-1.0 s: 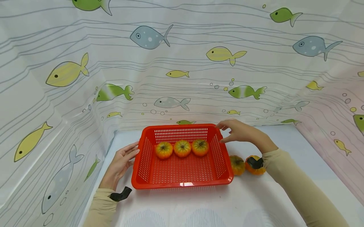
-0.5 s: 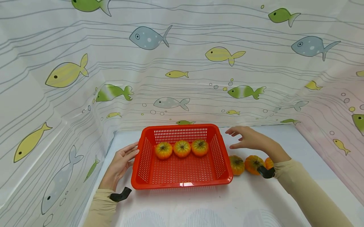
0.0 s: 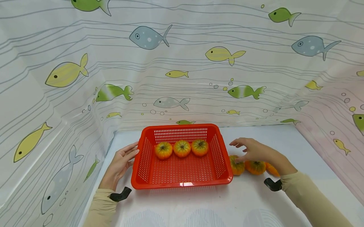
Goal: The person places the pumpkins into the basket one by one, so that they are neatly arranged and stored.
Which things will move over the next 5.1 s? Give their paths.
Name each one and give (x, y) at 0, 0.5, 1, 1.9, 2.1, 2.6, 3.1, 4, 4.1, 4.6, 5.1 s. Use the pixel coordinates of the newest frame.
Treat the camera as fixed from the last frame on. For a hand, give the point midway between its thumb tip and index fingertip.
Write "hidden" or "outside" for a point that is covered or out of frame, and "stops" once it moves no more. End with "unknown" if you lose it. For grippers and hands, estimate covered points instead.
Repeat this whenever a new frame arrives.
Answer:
small orange pumpkin: (236, 165) (236, 165) (236, 165) (236, 164) (236, 163) (237, 161) (239, 155) (236, 143) (234, 141) (222, 139) (205, 143)
right hand: (230, 154) (230, 164) (230, 165) (229, 165) (228, 165) (230, 162) (233, 155) (232, 142) (230, 142) (217, 141) (199, 144)

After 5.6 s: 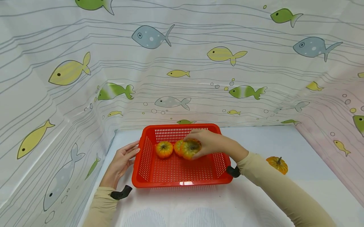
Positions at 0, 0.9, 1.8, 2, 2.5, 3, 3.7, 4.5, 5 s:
small orange pumpkin: (190, 149) (170, 162) (164, 168) stops
right hand: (184, 152) (163, 164) (158, 169) (157, 168) (157, 168) (159, 163) (177, 151) (212, 142) (231, 148)

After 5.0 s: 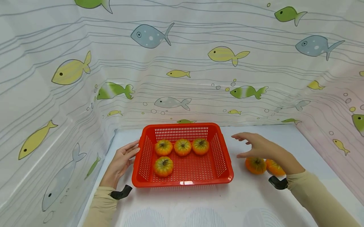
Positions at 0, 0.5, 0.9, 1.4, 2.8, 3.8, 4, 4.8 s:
small orange pumpkin: (255, 165) (255, 165) (254, 164) (254, 165) (250, 157) (240, 147) (235, 146) (209, 149)
right hand: (232, 148) (247, 160) (249, 164) (249, 165) (245, 157) (235, 147) (229, 146) (204, 150)

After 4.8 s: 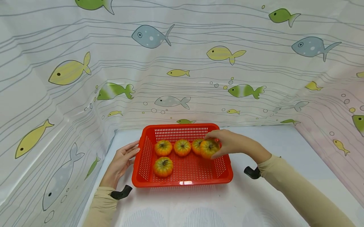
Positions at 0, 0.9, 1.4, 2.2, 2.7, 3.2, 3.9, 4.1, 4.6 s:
small orange pumpkin: (209, 148) (190, 158) (185, 164) (183, 166) stops
right hand: (204, 150) (184, 159) (179, 165) (176, 168) (176, 169) (176, 165) (187, 150) (194, 148) (220, 144)

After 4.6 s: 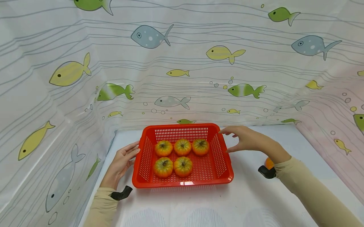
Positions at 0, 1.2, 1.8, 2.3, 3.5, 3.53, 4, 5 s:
small orange pumpkin: (273, 164) (273, 164) (276, 165) (277, 165) (263, 154) (262, 154) (252, 148) (222, 141)
right hand: (220, 144) (268, 159) (273, 164) (273, 164) (259, 155) (258, 155) (248, 149) (216, 144)

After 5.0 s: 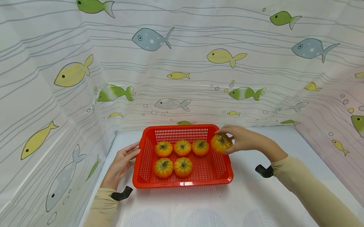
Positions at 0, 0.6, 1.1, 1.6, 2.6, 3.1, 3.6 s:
small orange pumpkin: (221, 143) (208, 151) (201, 160) (200, 162) (202, 166) stops
right hand: (216, 146) (202, 154) (195, 163) (195, 164) (196, 169) (197, 168) (197, 165)

